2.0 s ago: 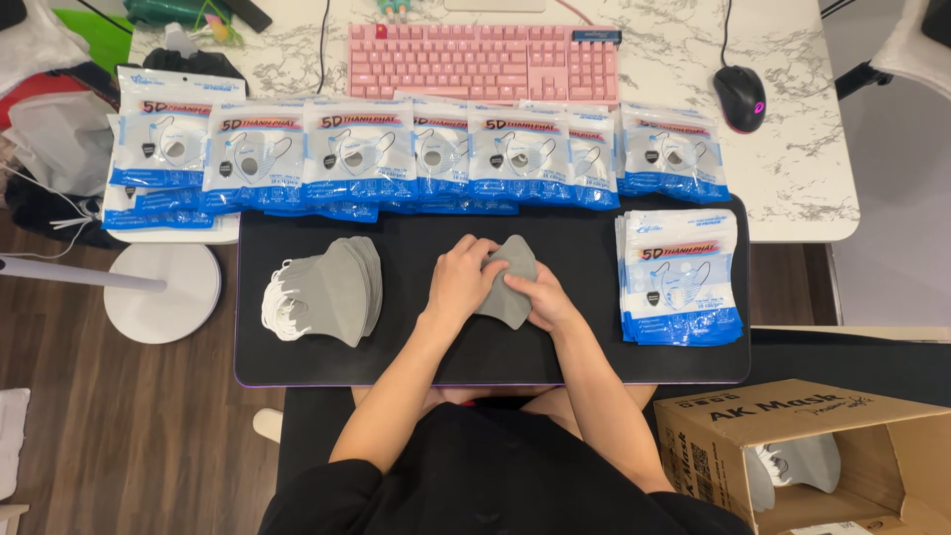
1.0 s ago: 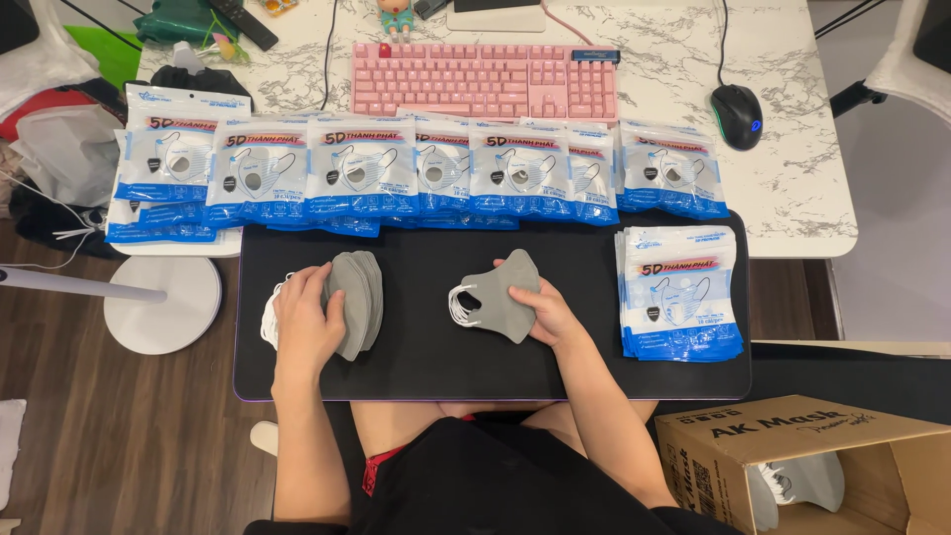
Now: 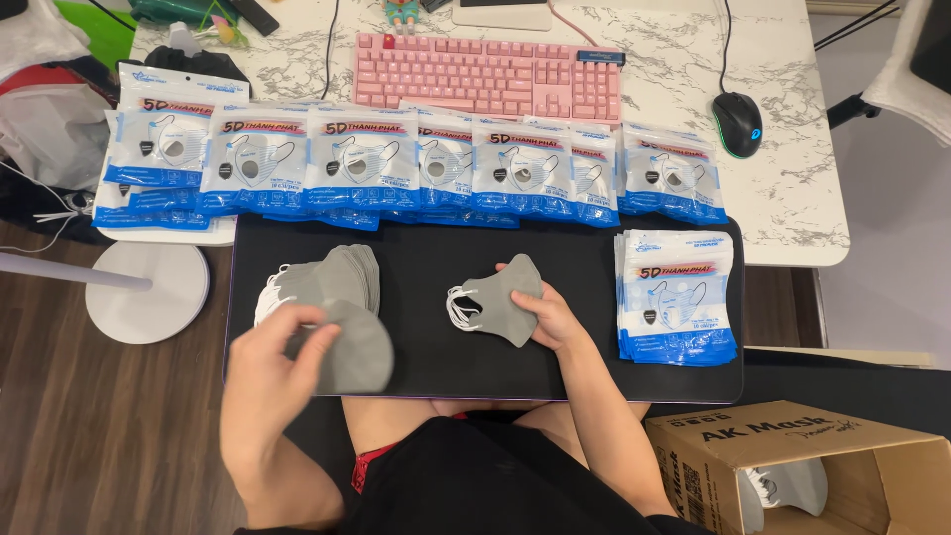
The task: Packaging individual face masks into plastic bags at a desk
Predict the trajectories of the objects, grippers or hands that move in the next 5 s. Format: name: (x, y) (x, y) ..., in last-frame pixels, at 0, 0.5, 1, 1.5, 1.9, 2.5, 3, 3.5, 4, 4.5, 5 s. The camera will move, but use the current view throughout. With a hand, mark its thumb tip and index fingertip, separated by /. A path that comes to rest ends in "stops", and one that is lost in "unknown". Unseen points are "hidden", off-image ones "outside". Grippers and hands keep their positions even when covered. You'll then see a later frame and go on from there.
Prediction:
grey face mask: (345, 349) (501, 312) (511, 302) (514, 300) hidden hidden hidden hidden hidden hidden hidden
grey face mask: (324, 288) (324, 288) (324, 288) (324, 288) (324, 288) (333, 302) (332, 302) (461, 341) (516, 302) (518, 299) hidden
left hand: (331, 328)/(325, 326) (491, 294)/(497, 281) (497, 281)/(498, 266) (506, 279)/(504, 267) (448, 278)/(445, 261) (334, 288)/(322, 267) (321, 285)/(312, 285) (454, 318)/(455, 295) (508, 284)/(508, 268) (509, 280)/(509, 264) (437, 273)/(432, 251)
right hand: (513, 294)/(499, 268) (510, 293)/(499, 269) (538, 267)/(508, 265) (511, 297)/(504, 276) (509, 297)/(501, 270) (510, 297)/(501, 269) (511, 298)/(501, 269) (513, 297)/(503, 269) (520, 291)/(509, 277) (514, 298)/(506, 275) (512, 297)/(504, 268)

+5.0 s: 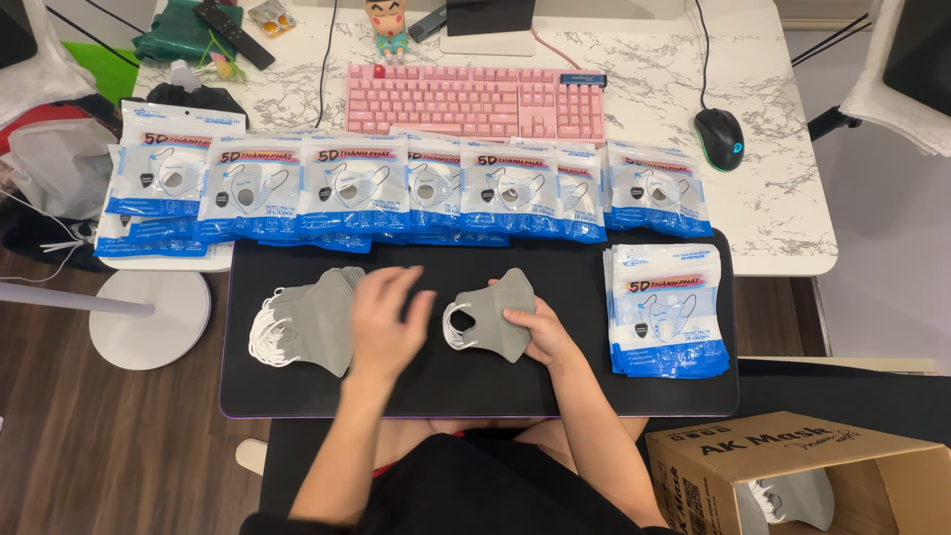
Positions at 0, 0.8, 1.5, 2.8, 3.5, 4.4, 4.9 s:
grey face mask: (315, 321) (328, 320) (323, 323) (297, 321) (506, 317) (504, 317) hidden
left hand: (425, 291)/(420, 270) (322, 304)/(308, 291) (316, 315)/(303, 301) (266, 305)/(274, 296) (494, 296)/(493, 287) (494, 291)/(491, 285) (426, 302)/(428, 285)

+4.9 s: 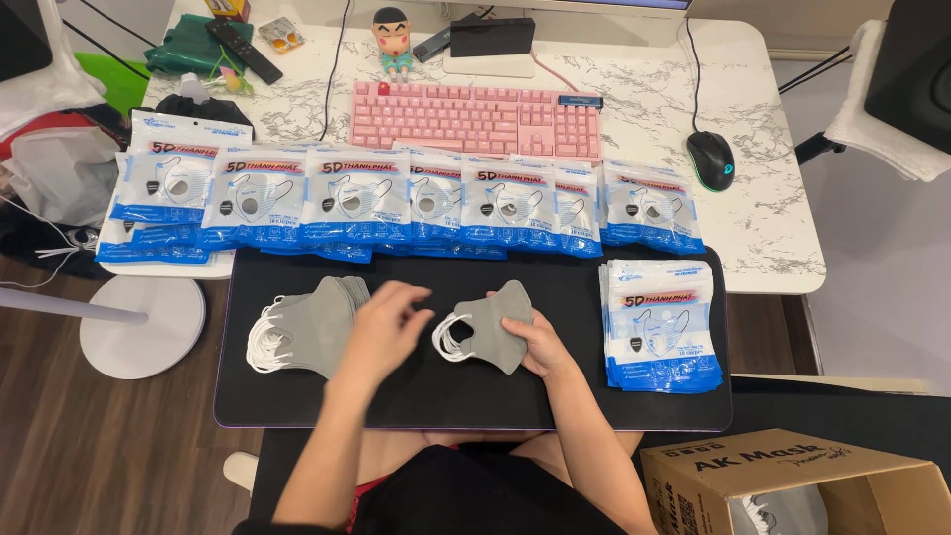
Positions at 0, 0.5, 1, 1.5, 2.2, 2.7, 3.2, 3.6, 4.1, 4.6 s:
stack of grey masks: (493, 327) (492, 326) (494, 326) (507, 323) (504, 327) (502, 328) (493, 328) (493, 328) (492, 327) (514, 317)
grey face mask: (314, 328) (324, 327) (314, 326) (459, 339) (504, 327) (502, 328) hidden hidden hidden hidden
grey face mask: hidden hidden hidden (320, 329) (320, 329) (320, 329) (320, 329) (327, 328) (317, 328) (486, 330)
left hand: (426, 311)/(428, 294) (321, 317)/(303, 292) (291, 311)/(282, 313) (442, 314)/(441, 305) (492, 301)/(488, 298) (492, 305)/(487, 299) (318, 306)/(319, 290) (326, 312)/(314, 289) (297, 310)/(288, 309) (467, 306)/(472, 290)
right hand: (498, 319)/(490, 297) (500, 322)/(490, 295) (501, 322)/(489, 296) (499, 319)/(490, 298) (524, 300)/(498, 299) (500, 323)/(494, 302) stops

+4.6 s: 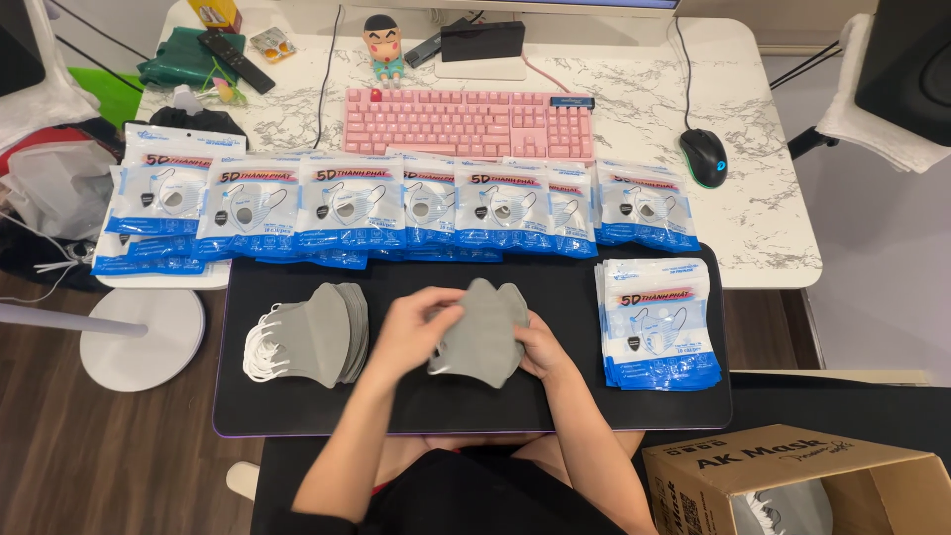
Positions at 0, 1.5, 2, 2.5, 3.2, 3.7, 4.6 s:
stack of grey masks: (510, 320) (485, 333) (483, 335) (487, 332) (475, 338) (507, 333) (497, 361)
blue and white plastic mask bag: (660, 324) (660, 324) (660, 324) (662, 325) (582, 352) (437, 334) (432, 341)
left hand: (461, 310)/(466, 294) outside outside (642, 338)/(616, 308) (531, 313)/(549, 302) (471, 324)/(467, 299) (470, 373)/(470, 354)
right hand: (498, 325)/(489, 305) (489, 327)/(482, 306) (490, 329)/(478, 307) (497, 326)/(486, 304) (496, 327)/(492, 312) (485, 335)/(485, 321) (493, 364)/(494, 352)

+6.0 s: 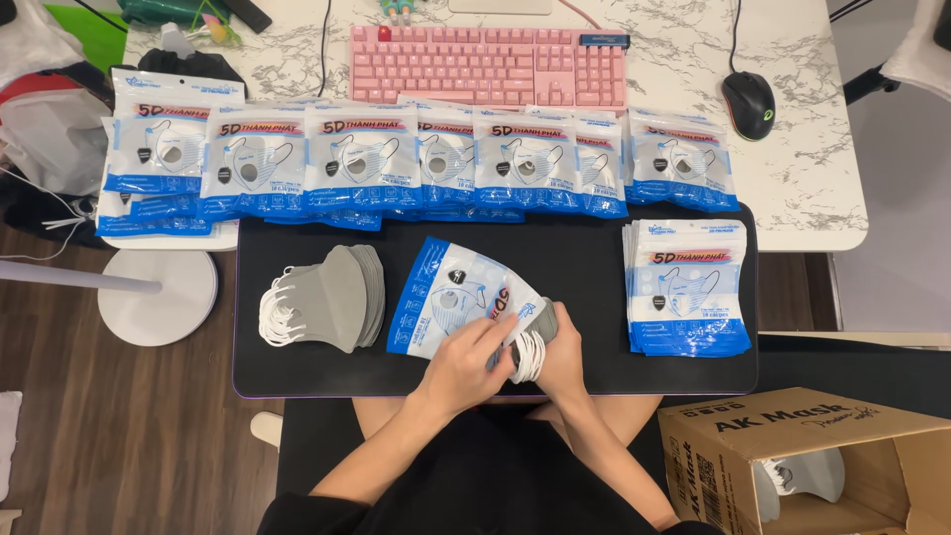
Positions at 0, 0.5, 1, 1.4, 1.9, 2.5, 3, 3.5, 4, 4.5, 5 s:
stack of grey masks: (532, 342) (534, 347) (531, 368) hidden hidden hidden hidden hidden hidden hidden hidden
blue and white plastic mask bag: (465, 305) (482, 301) (501, 307) (501, 314) (511, 332) (511, 376) (503, 331) (498, 340) (499, 347) (502, 356) (546, 350)
left hand: (506, 345)/(516, 321) (530, 354)/(534, 321) (557, 414)/(541, 314) (508, 364)/(541, 316) (525, 380)/(549, 334) (487, 390)/(506, 365) (456, 327)/(456, 332) (458, 328)/(462, 337) (478, 336)/(482, 345) (495, 343)/(491, 359) (505, 405)/(511, 336)
right hand: (511, 333)/(527, 319) (515, 330)/(529, 338) (524, 329)/(530, 320) (529, 335)/(526, 316) (534, 338)/(536, 308) (559, 367)/(560, 361) (553, 341)/(557, 342) (541, 332)/(546, 337) (505, 346)/(512, 339) (507, 350)/(507, 357) (622, 348)/(616, 351)

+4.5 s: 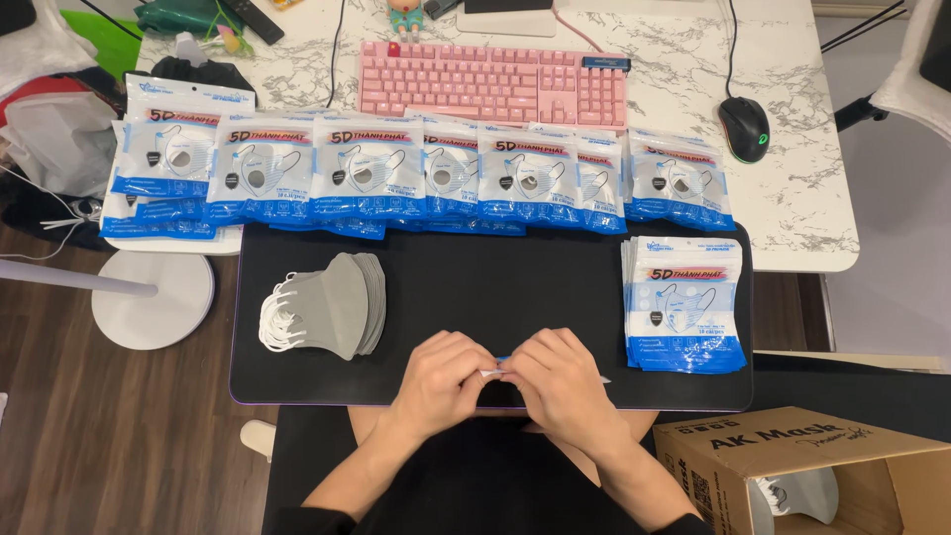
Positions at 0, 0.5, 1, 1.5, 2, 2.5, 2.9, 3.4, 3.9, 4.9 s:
grey face mask: (325, 306) (325, 306) (325, 306) (325, 306) (325, 306) (327, 307) (446, 332) (505, 318) stops
blue and white plastic mask bag: (501, 370) (544, 365) (457, 195) (464, 181) stops
left hand: (494, 358)/(490, 373) (503, 419)/(510, 351) (462, 252)/(447, 240) (451, 239)/(463, 216) (342, 292)/(317, 252) (318, 284)/(306, 276) (443, 306)/(447, 295) (506, 298)/(500, 273) (512, 307)/(494, 272) (336, 277)/(329, 263)
right hand: (506, 365)/(506, 372) (619, 366)/(613, 369) (538, 516)/(528, 522) (564, 518)/(536, 513) (534, 426)/(518, 393) (531, 294)/(492, 295) (554, 286)/(490, 292) (532, 308)/(504, 291) (519, 308)/(498, 285) (536, 292)/(492, 280)

